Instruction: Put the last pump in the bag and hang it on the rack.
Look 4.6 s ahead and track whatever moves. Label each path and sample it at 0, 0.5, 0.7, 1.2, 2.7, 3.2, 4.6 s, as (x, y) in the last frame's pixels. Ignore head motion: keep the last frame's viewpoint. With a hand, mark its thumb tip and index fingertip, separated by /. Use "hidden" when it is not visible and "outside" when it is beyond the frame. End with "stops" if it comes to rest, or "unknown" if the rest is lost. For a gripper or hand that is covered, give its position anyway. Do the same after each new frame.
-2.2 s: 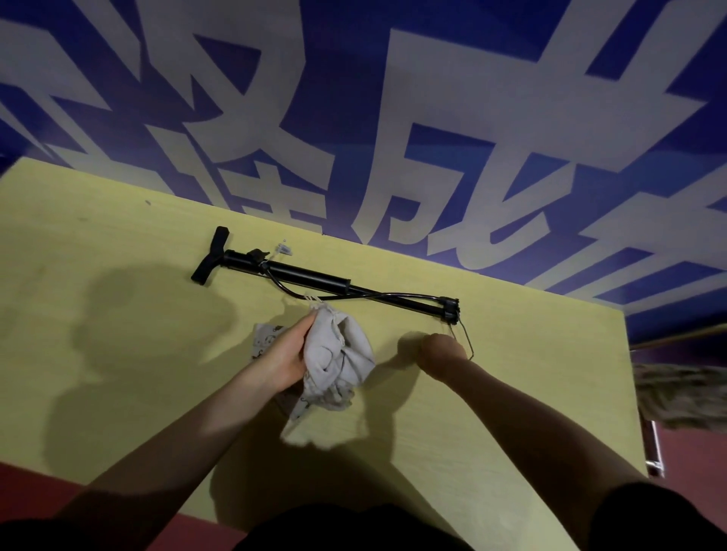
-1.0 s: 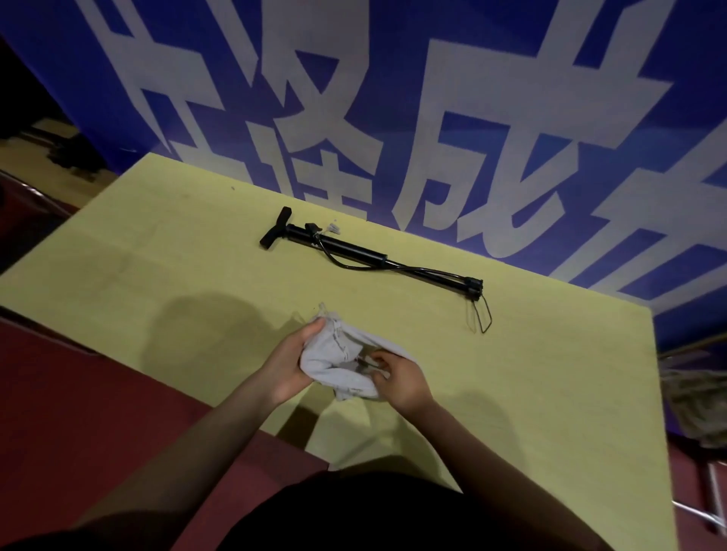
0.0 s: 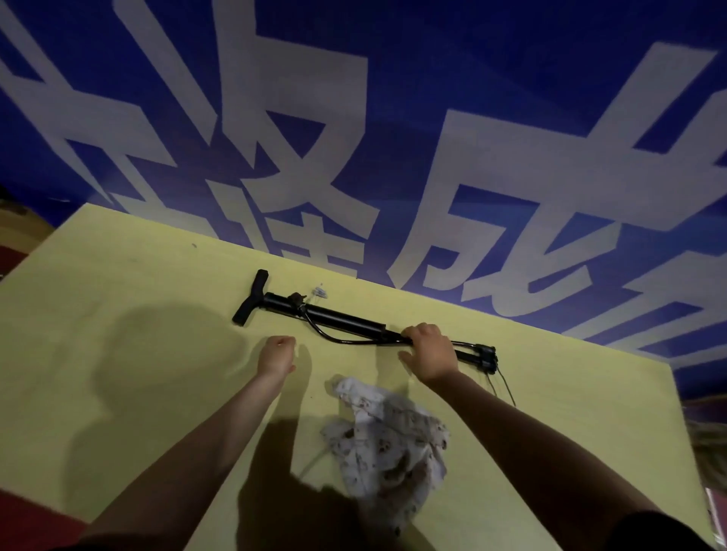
black hand pump with hose: (368, 329) (363, 346) (363, 345) (369, 357) (480, 417) (456, 375) (392, 379)
left hand: (290, 340)/(295, 339) (276, 306)/(264, 302) (302, 298)/(279, 288) (281, 312)/(260, 321) (377, 367)/(373, 371) (350, 330)/(308, 317) (415, 340)/(426, 358)
right hand: (400, 351)/(403, 333) (410, 336)/(422, 345) (446, 354)/(447, 362) (488, 388)/(490, 405) (606, 444)/(585, 428) (564, 442)/(537, 431) (505, 325)/(497, 342)

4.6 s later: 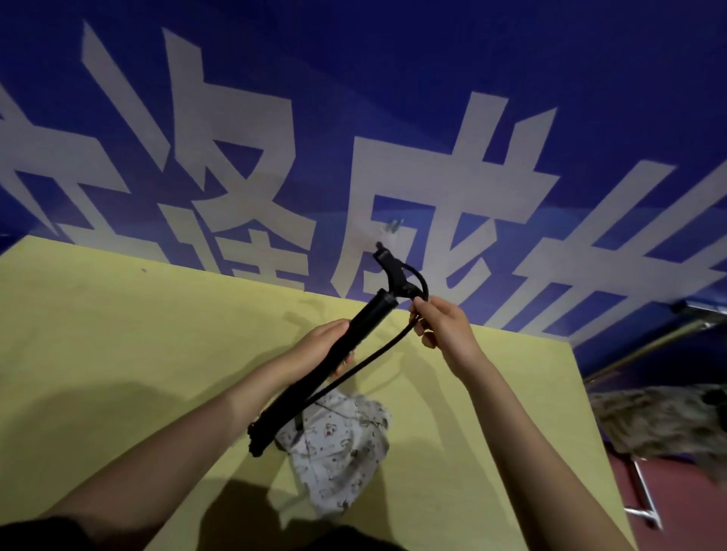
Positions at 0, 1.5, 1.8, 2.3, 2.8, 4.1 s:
black hand pump with hose: (332, 360) (343, 463) (347, 466) (355, 452) (415, 394) (452, 397)
white patterned drawstring bag: (338, 446) (338, 446) (338, 446) (338, 446) (338, 446) (354, 440)
left hand: (349, 323)/(360, 339) (405, 376)/(416, 399) (414, 379)/(410, 410) (414, 358)/(413, 389) (414, 304)/(432, 306) (342, 414)/(346, 438)
right hand: (417, 300)/(412, 314) (447, 349)/(449, 361) (439, 362)/(437, 375) (449, 362)/(427, 363) (414, 393)/(391, 412) (414, 413)/(415, 418)

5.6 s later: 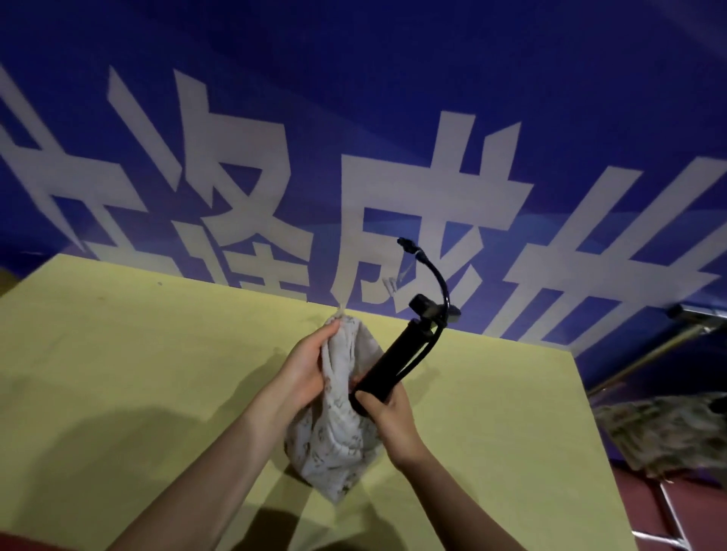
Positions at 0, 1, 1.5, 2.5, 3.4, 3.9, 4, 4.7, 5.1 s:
black hand pump with hose: (390, 366) (345, 402) (346, 406) (334, 405) (357, 387) (360, 391) (359, 389) (373, 382) (393, 369)
white patterned drawstring bag: (335, 418) (341, 501) (343, 494) (321, 529) (337, 471) (340, 465) (338, 464) (349, 477) (350, 465)
left hand: (335, 323)/(351, 323) (321, 341)/(317, 332) (318, 345)/(316, 339) (314, 359)/(310, 352) (350, 346)/(347, 339) (357, 345)/(354, 337) (355, 344)/(351, 337) (348, 339)/(352, 355) (304, 321)/(312, 332)
right hand: (357, 392)/(361, 374) (388, 374)/(388, 383) (381, 435)/(379, 445) (423, 385)/(427, 409) (432, 378)/(432, 378) (420, 370)/(421, 385) (427, 371)/(425, 379) (401, 356)/(411, 323) (423, 355)/(418, 348)

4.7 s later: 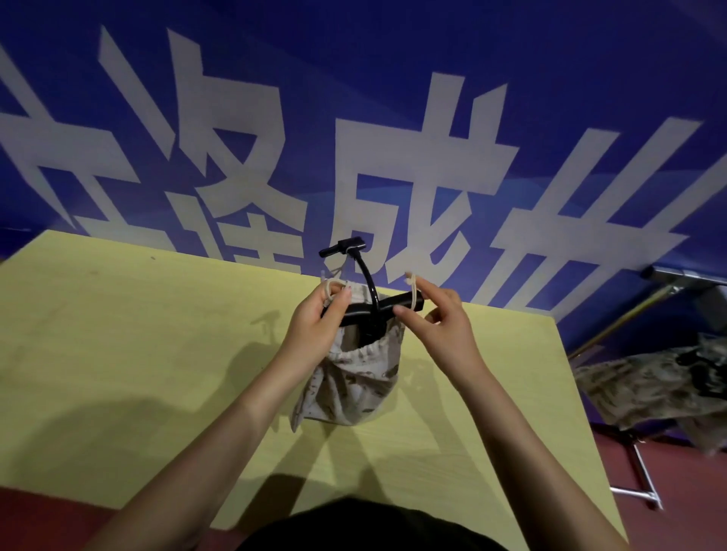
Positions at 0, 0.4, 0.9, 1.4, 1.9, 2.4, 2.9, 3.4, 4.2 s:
black hand pump with hose: (370, 328) (389, 317) (378, 338) (369, 351) (361, 336) (435, 340) (681, 374) outside outside
white patterned drawstring bag: (354, 375) (349, 362) (350, 382) (349, 394) (325, 397) (405, 414) (710, 429) outside outside
left hand: (346, 289)/(351, 304) (304, 273)/(312, 282) (317, 300)/(331, 293) (346, 306)/(365, 301) (343, 264)/(367, 249) (434, 297)/(453, 280) (638, 309)/(651, 308) outside outside
right hand: (396, 304)/(405, 274) (416, 303)/(411, 296) (406, 319)/(400, 313) (394, 314)/(385, 317) (375, 277)/(355, 269) (475, 293)/(468, 307) (702, 310)/(666, 313) outside outside

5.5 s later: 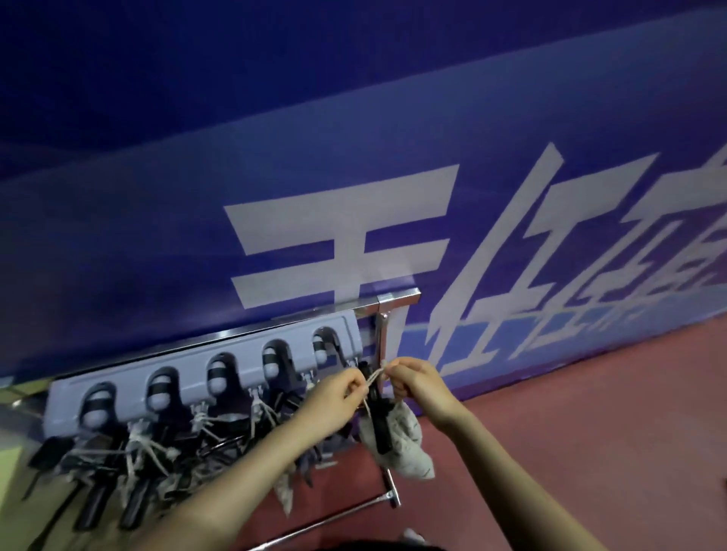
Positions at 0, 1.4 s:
black hand pump with hose: (381, 427) (385, 404)
white patterned drawstring bag: (402, 443) (381, 417)
left hand: (367, 386)/(364, 395) (349, 378)/(342, 373)
right hand: (387, 370)/(384, 381) (370, 375)/(367, 372)

